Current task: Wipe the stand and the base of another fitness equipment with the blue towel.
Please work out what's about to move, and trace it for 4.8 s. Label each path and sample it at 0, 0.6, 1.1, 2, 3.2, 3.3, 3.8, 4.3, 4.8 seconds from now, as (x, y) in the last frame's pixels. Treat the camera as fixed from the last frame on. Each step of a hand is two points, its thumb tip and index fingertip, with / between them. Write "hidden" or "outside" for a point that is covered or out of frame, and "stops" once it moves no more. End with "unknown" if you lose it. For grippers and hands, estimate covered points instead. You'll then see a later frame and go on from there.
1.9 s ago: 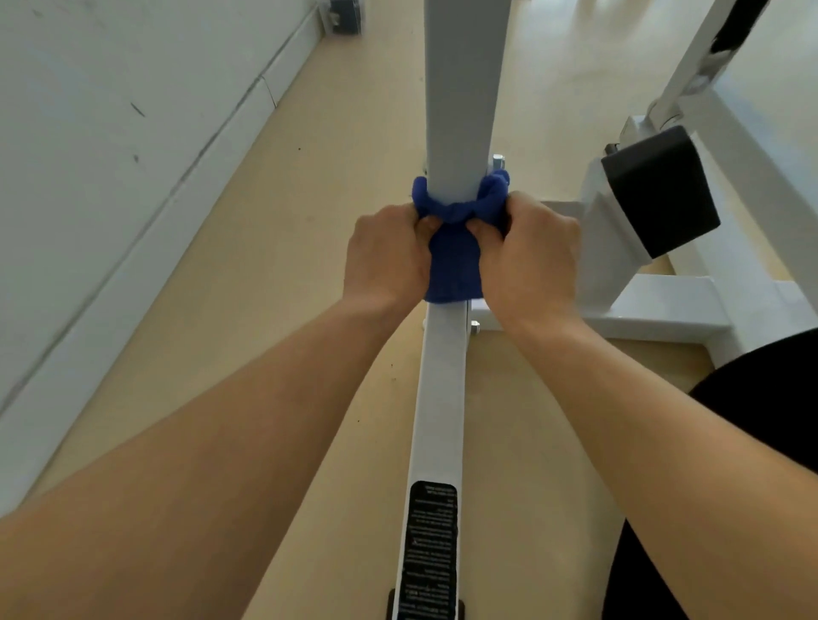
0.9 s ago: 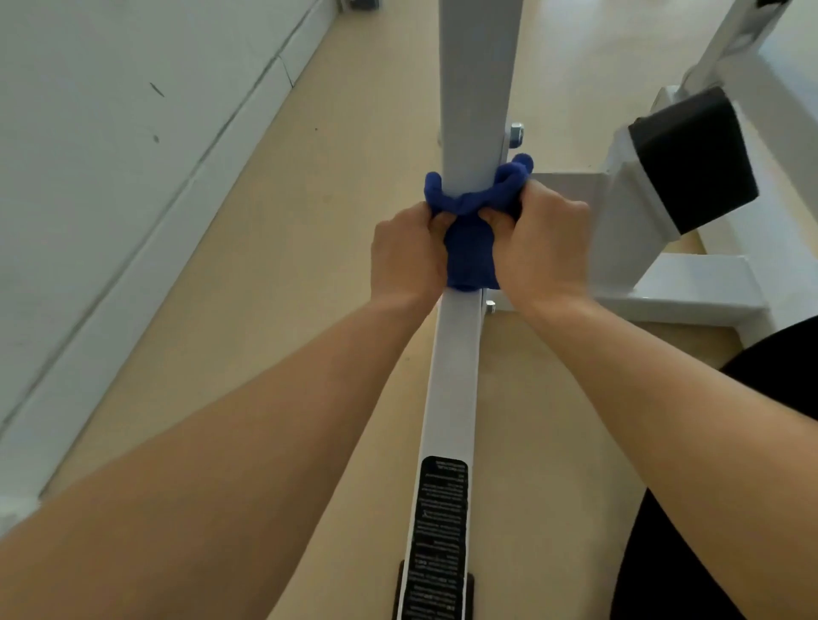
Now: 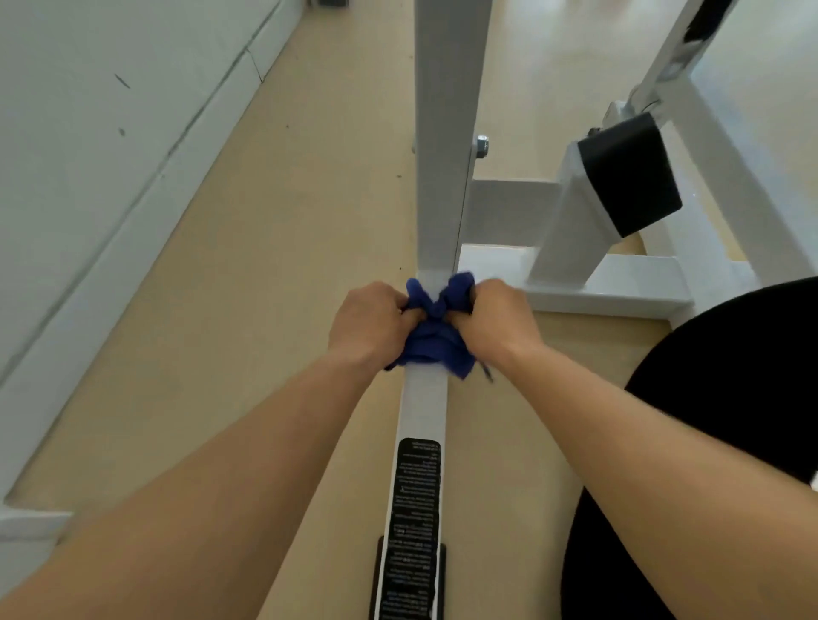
blue towel: (436, 329) (503, 278) (474, 240) (491, 273) (598, 225) (589, 230) (575, 237) (572, 235) (566, 257)
left hand: (418, 306)/(415, 332) (458, 297)/(472, 277) (422, 286)/(412, 273) (430, 287)/(426, 260) (564, 206)/(554, 190) (563, 214)/(549, 196) (587, 200)/(555, 199) (569, 198)/(554, 202) (554, 228)/(541, 235)
right hand: (458, 306)/(454, 313) (490, 289)/(499, 259) (479, 249)/(485, 226) (491, 272)/(495, 272) (610, 230)/(629, 237) (611, 239)/(640, 251) (605, 215)/(611, 229) (590, 228)/(592, 239) (579, 254)/(578, 258)

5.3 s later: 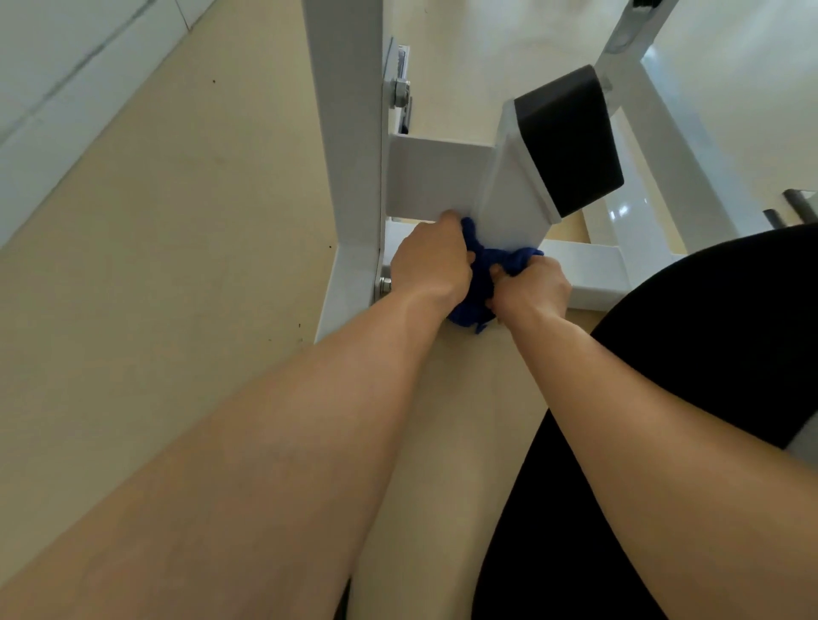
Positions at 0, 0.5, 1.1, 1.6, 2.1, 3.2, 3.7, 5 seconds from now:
blue towel: (483, 274) (431, 246) (401, 243) (416, 260) (310, 362) (284, 447) (325, 424) outside
left hand: (464, 251)/(454, 237) (388, 261)/(416, 247) (285, 294)/(303, 287) (296, 318)/(317, 315) (295, 371)/(273, 289) (252, 361)/(243, 365) (267, 356)/(253, 336) outside/(266, 580)
right hand: (502, 263)/(509, 267) (434, 260)/(433, 216) (408, 261)/(404, 246) (423, 284)/(406, 288) (304, 352)/(294, 315) (271, 394)/(296, 363) (356, 368)/(346, 322) outside/(258, 578)

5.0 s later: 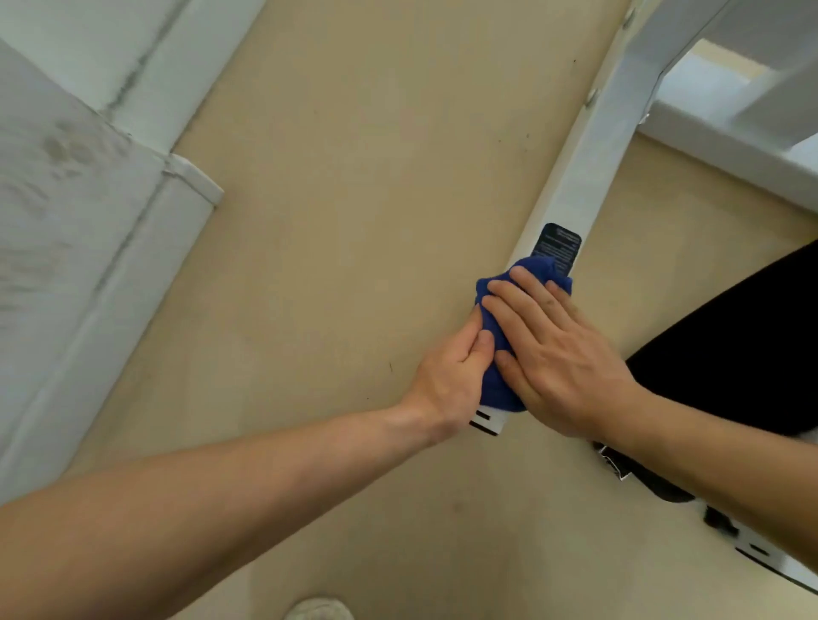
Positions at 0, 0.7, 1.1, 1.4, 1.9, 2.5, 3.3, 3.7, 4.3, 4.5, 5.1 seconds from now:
blue towel: (506, 326) (496, 370) (540, 289) (541, 309) (610, 144) (556, 280) (547, 275) (549, 285) (598, 241) (598, 279) hidden
left hand: (488, 335)/(497, 304) (478, 393)/(478, 333) (522, 293)/(538, 240) (521, 316)/(546, 273) (599, 144)/(620, 103) (543, 295)/(565, 243) (552, 281)/(564, 223) (539, 252)/(559, 179) (483, 197)/(464, 181) (432, 247)/(420, 233) outside/(320, 578)
right hand: (499, 349)/(494, 301) (489, 402)/(522, 342) (543, 299)/(577, 263) (531, 334)/(554, 289) (607, 161)/(609, 134) (551, 298)/(567, 253) (574, 277)/(562, 248) (579, 270)/(590, 258) (655, 195)/(606, 200) (631, 215)/(606, 239) unknown

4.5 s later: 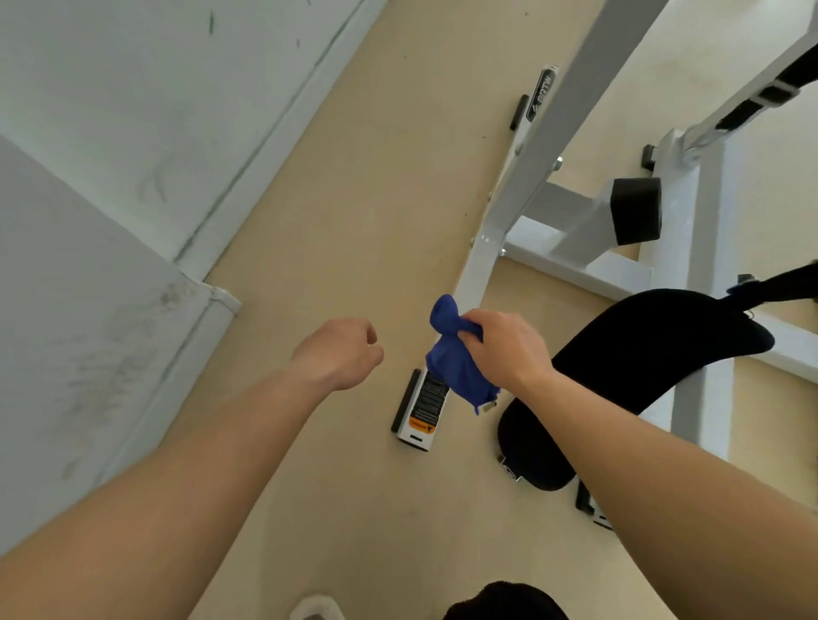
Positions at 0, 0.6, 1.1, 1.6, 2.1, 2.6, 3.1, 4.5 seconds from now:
blue towel: (458, 355) (483, 465) hidden hidden hidden hidden hidden hidden
left hand: (377, 345)/(372, 336) (348, 478)/(339, 463) outside unknown
right hand: (467, 326)/(460, 336) (497, 412)/(496, 435) unknown

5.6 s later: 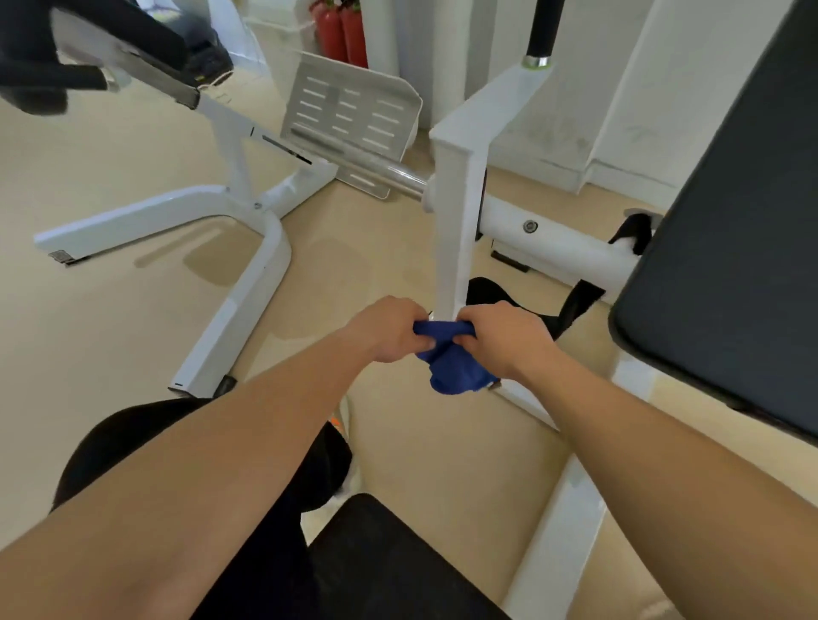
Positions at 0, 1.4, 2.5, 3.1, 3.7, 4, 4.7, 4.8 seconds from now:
blue towel: (451, 355) (457, 184) (454, 198) (449, 259) (449, 307) (447, 319) (466, 272) (497, 279)
left hand: (427, 341)/(414, 341) (440, 157)/(447, 149) (433, 180)/(438, 195) (432, 240)/(435, 249) (433, 292)/(439, 283) (433, 310)/(441, 308) (451, 248)/(449, 272) (471, 250)/(467, 275)
right hand: (457, 332)/(461, 340) (470, 182)/(490, 147) (458, 196)/(495, 169) (457, 264)/(482, 246) (455, 310)/(474, 298) (454, 321)/(471, 305) (475, 241)/(481, 240) (500, 238)/(507, 240)

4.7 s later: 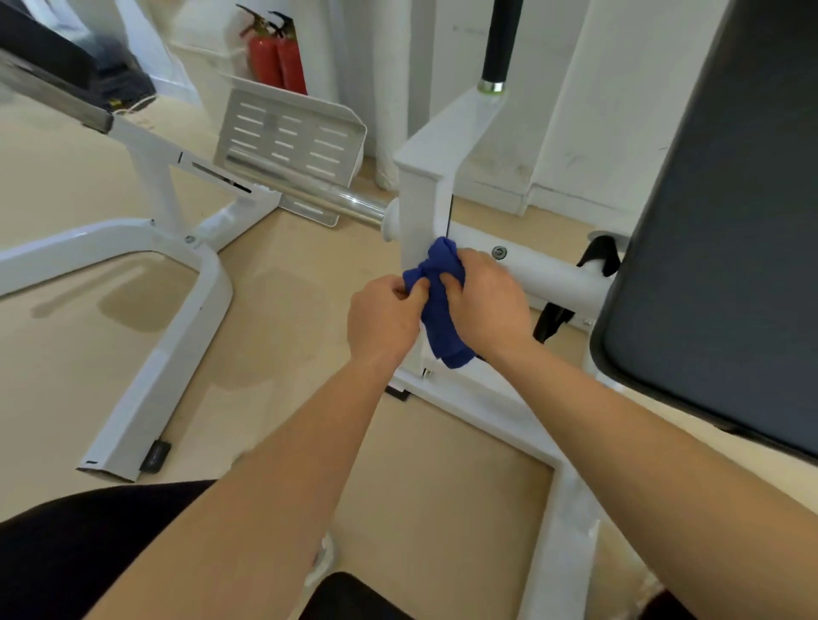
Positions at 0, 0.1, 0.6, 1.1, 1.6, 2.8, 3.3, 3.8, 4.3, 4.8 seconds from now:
blue towel: (441, 303) (475, 309) (488, 256) (490, 260) (524, 276) (529, 266) (531, 261) (530, 256) (474, 341) (489, 420)
left hand: (422, 278)/(422, 305) (446, 279)/(443, 307) (488, 270)/(486, 271) (466, 256)/(474, 260) (500, 268)/(510, 272) (502, 256)/(502, 250) (527, 241)/(532, 242) (521, 244)/(530, 229) (462, 362)/(467, 320) (485, 415)/(476, 382)
right hand: (448, 269)/(454, 267) (476, 265)/(481, 266) (503, 242)/(504, 212) (471, 223)/(468, 231) (513, 246)/(508, 236) (541, 292)/(568, 247) (536, 271)/(553, 248) (530, 273)/(551, 244) (495, 387)/(523, 349) (504, 423)/(508, 417)

